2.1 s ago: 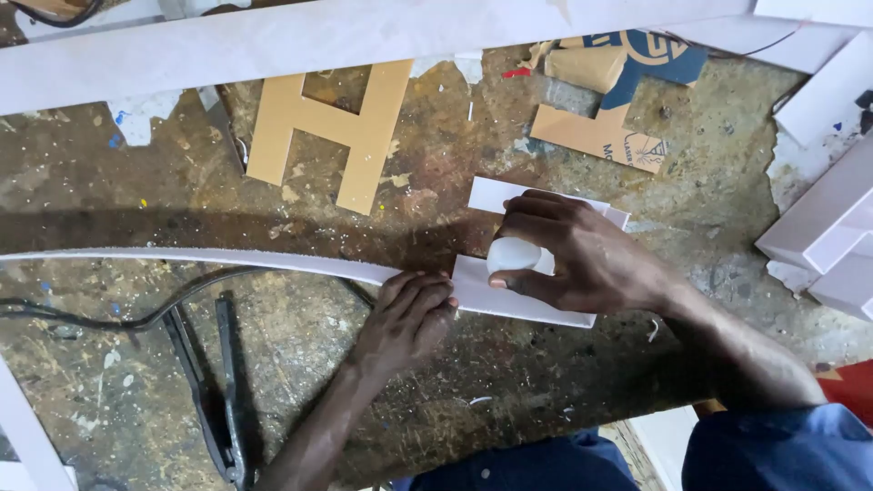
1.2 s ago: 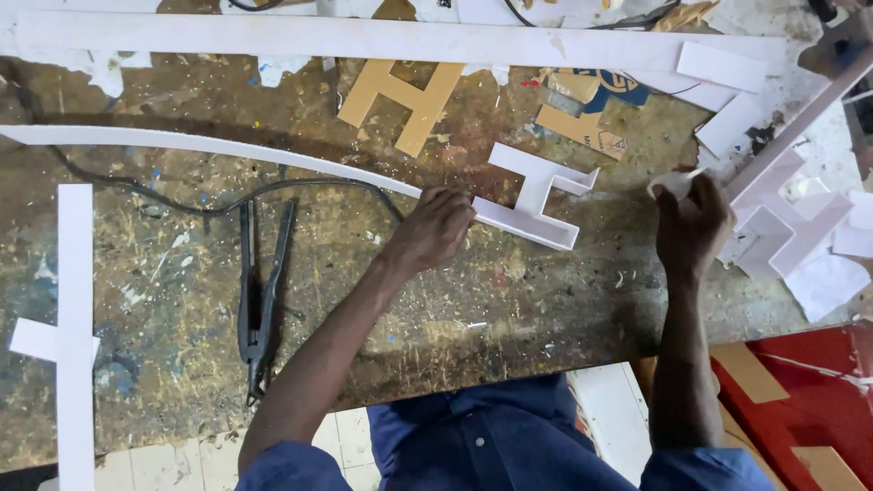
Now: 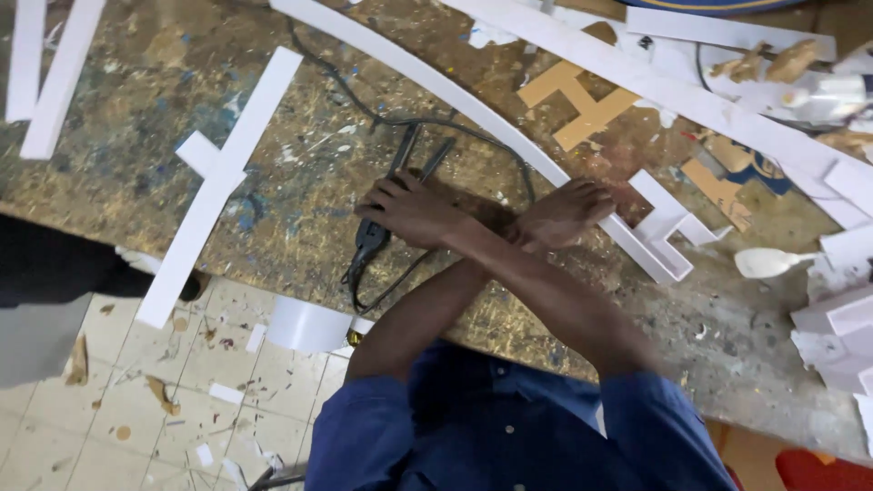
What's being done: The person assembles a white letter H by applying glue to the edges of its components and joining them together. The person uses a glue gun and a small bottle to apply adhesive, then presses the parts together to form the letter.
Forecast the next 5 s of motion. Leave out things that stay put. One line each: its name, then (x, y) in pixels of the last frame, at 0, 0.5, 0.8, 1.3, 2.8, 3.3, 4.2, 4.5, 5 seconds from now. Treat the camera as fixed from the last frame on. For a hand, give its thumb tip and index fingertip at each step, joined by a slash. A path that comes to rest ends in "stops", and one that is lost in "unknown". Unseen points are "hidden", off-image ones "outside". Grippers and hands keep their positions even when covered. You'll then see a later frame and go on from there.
black corded hair straightener: (391, 202) (692, 165) outside outside (721, 141) (825, 144) (792, 177) (738, 177) (736, 203)
white plastic letter H: (660, 228) (660, 228) (660, 228) (660, 228) (660, 228) (660, 228) (680, 244) (664, 247) (645, 245)
long flexible white strip: (436, 85) (424, 78) (449, 90) (455, 100) (464, 114) (464, 114) (428, 130) (396, 165) (391, 169)
left hand: (561, 278)/(626, 196) (582, 238)/(600, 220) (582, 231)/(609, 226) (600, 258)/(633, 245) outside (610, 280)/(635, 261) (550, 221)/(570, 203) (543, 251)/(549, 233) (573, 274)/(590, 260)
right hand: (399, 237)/(368, 212) (647, 195)/(680, 149) outside (842, 245)/outside (683, 161)/(737, 117) (757, 156)/(832, 133) (835, 153)/(797, 148) (771, 155)/(740, 153) (716, 218)/(704, 201)

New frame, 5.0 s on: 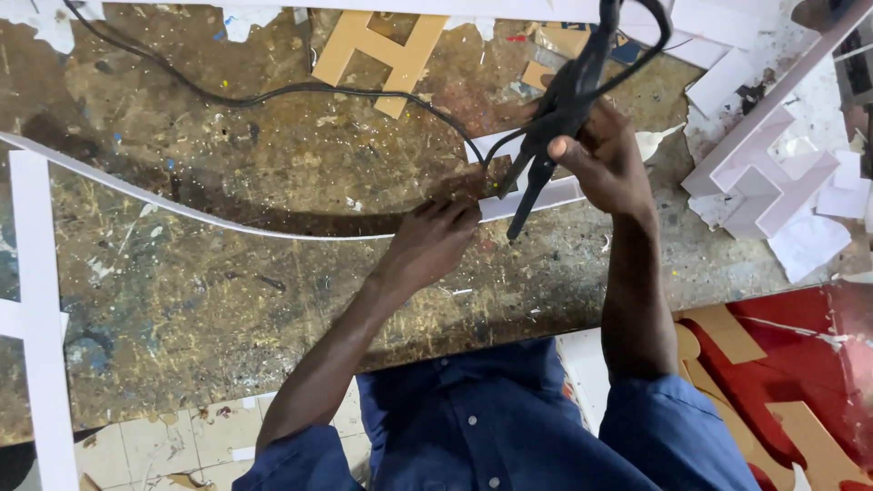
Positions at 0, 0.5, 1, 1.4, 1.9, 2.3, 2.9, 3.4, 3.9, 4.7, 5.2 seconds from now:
black corded hair straightener: (562, 116) (578, 177) (571, 207) (572, 214) (574, 217) (569, 226) (563, 219) (555, 215) (550, 228) (541, 223) (536, 221)
white plastic letter H: (524, 170) (526, 165) (529, 170) (528, 172) (531, 169) (535, 173) (542, 185) (541, 172) stops
long flexible white strip: (225, 225) (238, 228) (246, 243) (254, 244) (253, 244) (252, 248) (264, 246) (265, 229) (268, 222) (267, 232) (263, 229)
left hand: (469, 235)/(477, 214) (470, 235)/(472, 223) (468, 236)/(472, 221) (463, 239)/(471, 228) (472, 231)/(474, 226) (474, 241)/(478, 225) (468, 252)/(479, 219) (472, 220)/(485, 183) (468, 205)/(490, 164) (478, 224)/(482, 171) (481, 219)/(487, 171)
right hand: (546, 145)/(535, 125) (525, 217)/(532, 150) (527, 239)/(535, 181) (533, 240)/(543, 185) (528, 238)/(543, 184) (519, 248)/(535, 191) (530, 231)/(544, 180) (517, 240)/(535, 180) (505, 248)/(520, 191) (508, 242)/(521, 190) (496, 229)/(513, 189)

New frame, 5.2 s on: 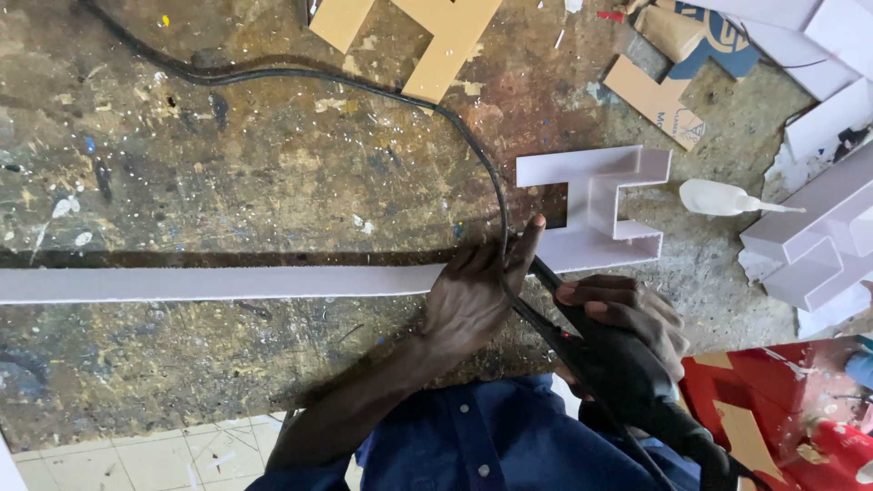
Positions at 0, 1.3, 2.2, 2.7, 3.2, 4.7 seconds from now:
black corded hair straightener: (621, 372) (636, 482) (657, 479) (641, 474) outside outside
white plastic letter H: (592, 206) (578, 203) (589, 208) (594, 211) (610, 231) (593, 220)
long flexible white strip: (239, 282) (202, 276) (220, 308) (186, 312) (170, 301) (168, 238)
left hand: (511, 262)/(536, 222) (498, 262)/(510, 244) (523, 291)/(537, 218) (521, 293)/(548, 221) (508, 280)/(560, 238) (528, 276)/(561, 234)
right hand: (562, 358)/(592, 309) (552, 399)/(573, 312) (549, 366)/(575, 294) (545, 360)/(580, 309) (554, 374)/(585, 308) (547, 365)/(576, 326)

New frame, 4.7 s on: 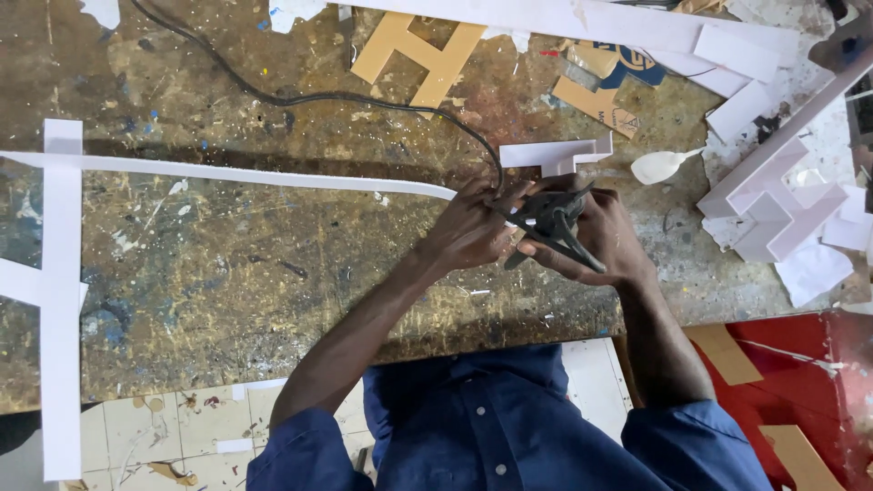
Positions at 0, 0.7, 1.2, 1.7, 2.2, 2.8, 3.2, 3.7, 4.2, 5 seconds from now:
black corded hair straightener: (552, 218) (557, 214) (562, 211) (602, 171) (410, 32) (392, 61) stops
white plastic letter H: (557, 168) (555, 167) (555, 165) (540, 178) (545, 196) (549, 199) (522, 186) (515, 187) stops
long flexible white strip: (252, 177) (254, 173) (258, 165) (259, 170) (272, 199) (307, 186) (318, 205) (324, 204) (342, 182) (353, 171)
left hand: (516, 228)/(534, 179) (514, 224)/(525, 201) (479, 231)/(521, 191) (484, 235)/(524, 187) (470, 247)/(514, 220) (478, 260)/(505, 252) (499, 246)/(522, 236) (510, 242)/(525, 247) (515, 238)/(525, 246) (525, 241)/(522, 247)
right hand: (521, 242)/(538, 207) (520, 244)/(535, 214) (521, 240)/(543, 216) (545, 213)/(567, 167) (435, 66)/outside (565, 240)/(571, 221) (552, 223)/(548, 200) (541, 244)/(535, 228) stops

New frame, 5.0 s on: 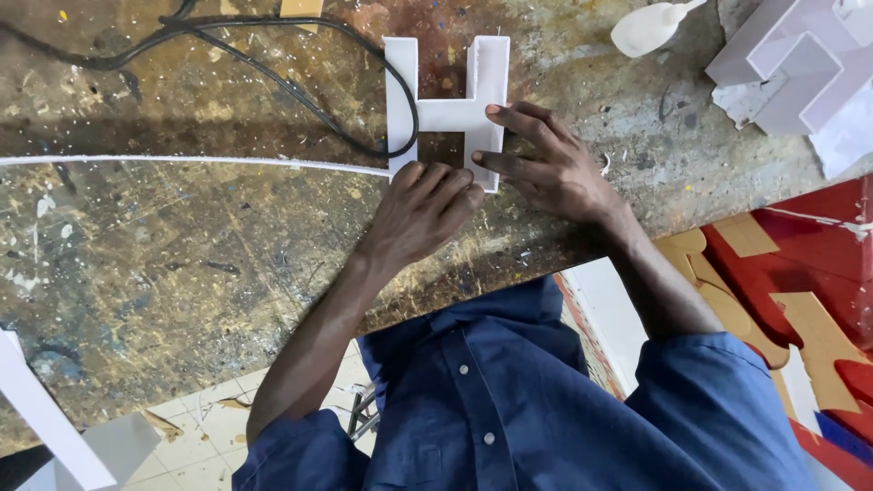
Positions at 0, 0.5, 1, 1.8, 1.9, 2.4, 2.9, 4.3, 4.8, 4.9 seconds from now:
small white glue bottle: (648, 29) (648, 29) (648, 29) (578, 51) (560, 68) (480, 134) (474, 144) (674, 27) (671, 9) (671, 9)
long flexible white strip: (211, 160) (212, 164) (198, 164) (191, 160) (197, 161) (219, 148) (230, 149) (207, 149) (165, 157) (148, 158)
right hand: (498, 168)/(481, 160) (500, 163)/(479, 160) (508, 161)/(481, 157) (576, 77)/(580, 22) (553, 95)/(559, 46) (473, 153)/(461, 125) (478, 154)/(456, 122) (651, 45)/(674, 6) (650, 80)/(707, 22) (560, 77)/(573, 53)

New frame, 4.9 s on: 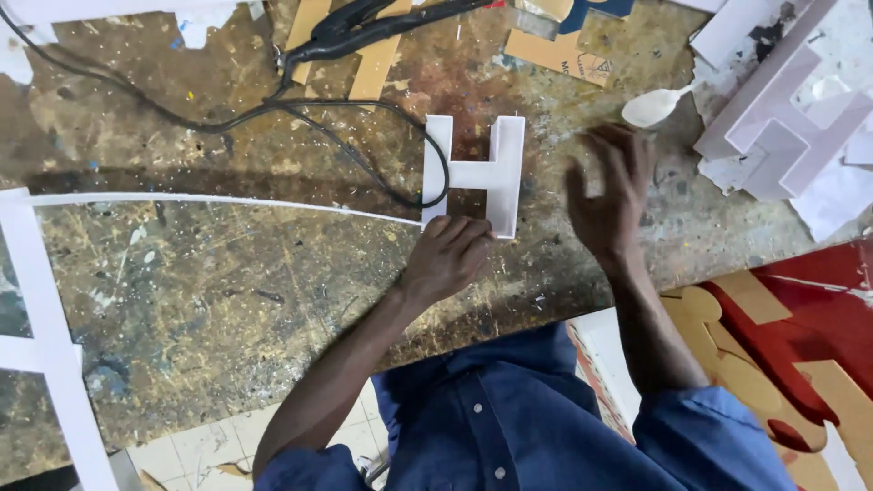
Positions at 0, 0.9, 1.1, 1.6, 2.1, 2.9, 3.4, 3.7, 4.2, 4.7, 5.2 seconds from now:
black corded hair straightener: (362, 29) (376, 33) (545, 33) (731, 190) (732, 126) (610, 261) (574, 207) (571, 203) (548, 205) (544, 206) (537, 196)
white plastic letter H: (472, 175) (471, 177) (473, 175) (477, 165) (477, 168) (484, 172) (489, 179) (491, 187) (493, 185) (493, 181) (491, 176)
long flexible white strip: (239, 200) (225, 210) (228, 208) (238, 208) (243, 213) (274, 216) (293, 224) (292, 234) (290, 235) (285, 231) (286, 228)
left hand: (488, 242)/(484, 246) (484, 250)/(491, 239) (484, 245)/(491, 238) (485, 233)/(499, 227) (490, 233)/(501, 227) (485, 240)/(494, 239) (498, 243)/(491, 251) (499, 246)/(495, 252) (500, 245)/(497, 246) (497, 252)/(497, 244) (497, 239)/(498, 237)
right hand: (568, 153)/(577, 135) (398, 84)/(377, 19) (502, 90)/outside (670, 213)/(768, 143) (646, 149)/(733, 47) (545, 279)/(578, 220) (544, 249)/(560, 190) (540, 252)/(558, 186) (517, 253)/(535, 181) (513, 250)/(533, 176) (523, 263)/(533, 166)

